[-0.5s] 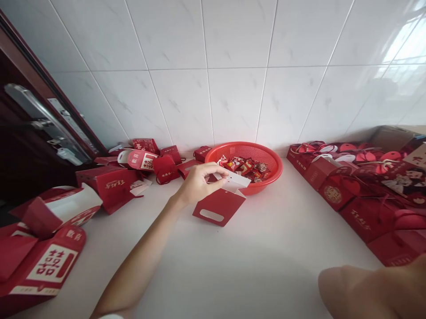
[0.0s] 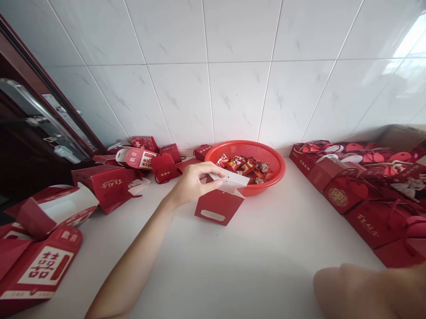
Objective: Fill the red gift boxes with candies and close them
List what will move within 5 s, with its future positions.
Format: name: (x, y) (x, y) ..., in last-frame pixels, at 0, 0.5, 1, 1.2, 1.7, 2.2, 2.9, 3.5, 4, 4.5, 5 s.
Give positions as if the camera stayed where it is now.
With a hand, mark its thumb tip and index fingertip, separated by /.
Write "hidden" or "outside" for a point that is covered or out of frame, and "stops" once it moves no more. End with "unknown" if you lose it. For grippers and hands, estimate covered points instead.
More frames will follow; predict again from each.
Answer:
red gift box with oval window: (220, 201) (243, 214) stops
left hand: (224, 180)/(224, 177) (241, 195)/(241, 192) (233, 157)/(233, 156) (236, 156)/(238, 156) (248, 167)/(250, 166) (248, 167)/(248, 163) (243, 168)/(245, 167) (237, 189)/(244, 186) (246, 181)/(251, 178) (252, 183)/(259, 179) (253, 171)/(255, 165)

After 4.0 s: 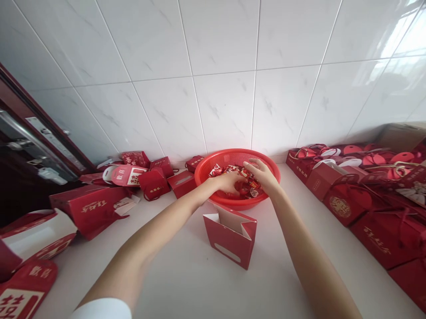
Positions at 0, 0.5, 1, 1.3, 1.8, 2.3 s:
left hand: (239, 194)/(244, 190) (246, 196)/(253, 191) (244, 184)/(247, 177) (245, 181)/(244, 175) (244, 178)/(248, 167) (242, 175)/(244, 167)
right hand: (243, 163)/(246, 161) (248, 158)/(251, 157) (246, 162)/(246, 162) (238, 173)/(240, 167) (241, 172)/(241, 170) (241, 170)/(242, 170)

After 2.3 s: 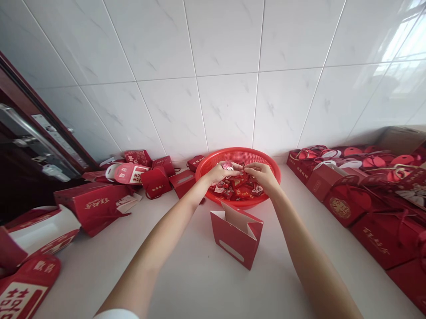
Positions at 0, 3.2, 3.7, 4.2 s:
handful of red wrapped candies: (236, 168) (267, 161) stops
right hand: (243, 169)/(244, 170) (269, 159)/(270, 158) stops

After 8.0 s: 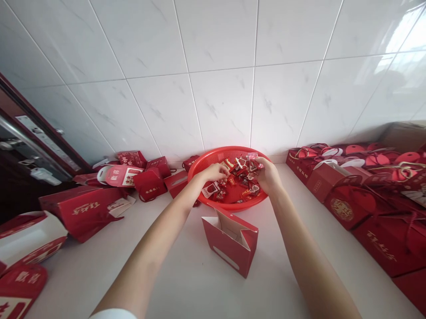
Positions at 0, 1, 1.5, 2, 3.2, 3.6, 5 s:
left hand: (226, 180)/(231, 178) (223, 208)/(226, 206) (228, 184)/(234, 182) (251, 201)/(258, 196) (233, 179)/(239, 174) (231, 174)/(234, 173) (232, 170)/(229, 170)

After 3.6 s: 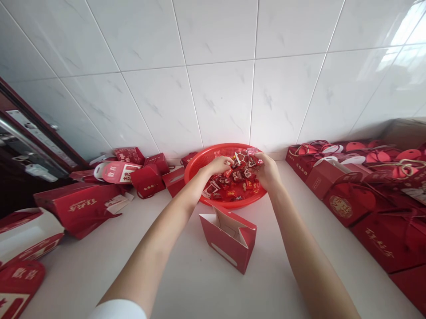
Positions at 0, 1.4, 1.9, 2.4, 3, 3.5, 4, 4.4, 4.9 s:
handful of red wrapped candies: (249, 160) (249, 161) (249, 161) (249, 160) (254, 147) (233, 154) (223, 166) (226, 165) (232, 165)
right hand: (254, 154)/(254, 156) (253, 154)/(254, 156) (253, 154)/(253, 156) (253, 154)/(253, 156) (262, 142)/(262, 145) (244, 151)/(241, 154) (231, 162)/(228, 163) (234, 163)/(234, 163) (235, 162)/(237, 161)

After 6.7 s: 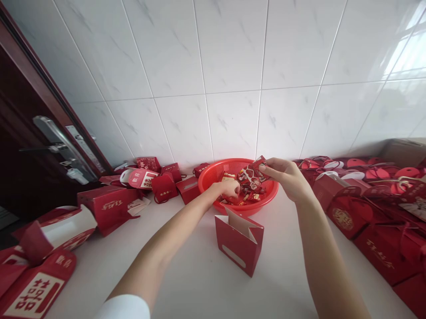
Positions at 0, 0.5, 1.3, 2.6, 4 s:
red gift box with oval window: (239, 242) (239, 242) (237, 228) (239, 229) (240, 226)
handful of red wrapped candies: (256, 169) (244, 170) (239, 193) (240, 200) hidden
left hand: (238, 199)/(238, 196) (239, 181)/(235, 176) (235, 214)/(238, 202) (235, 215)/(239, 199) (235, 217)/(238, 196)
right hand: (258, 166)/(258, 169) (253, 169)/(253, 169) (245, 194)/(245, 190) (235, 198)/(235, 209) (245, 192)/(244, 193)

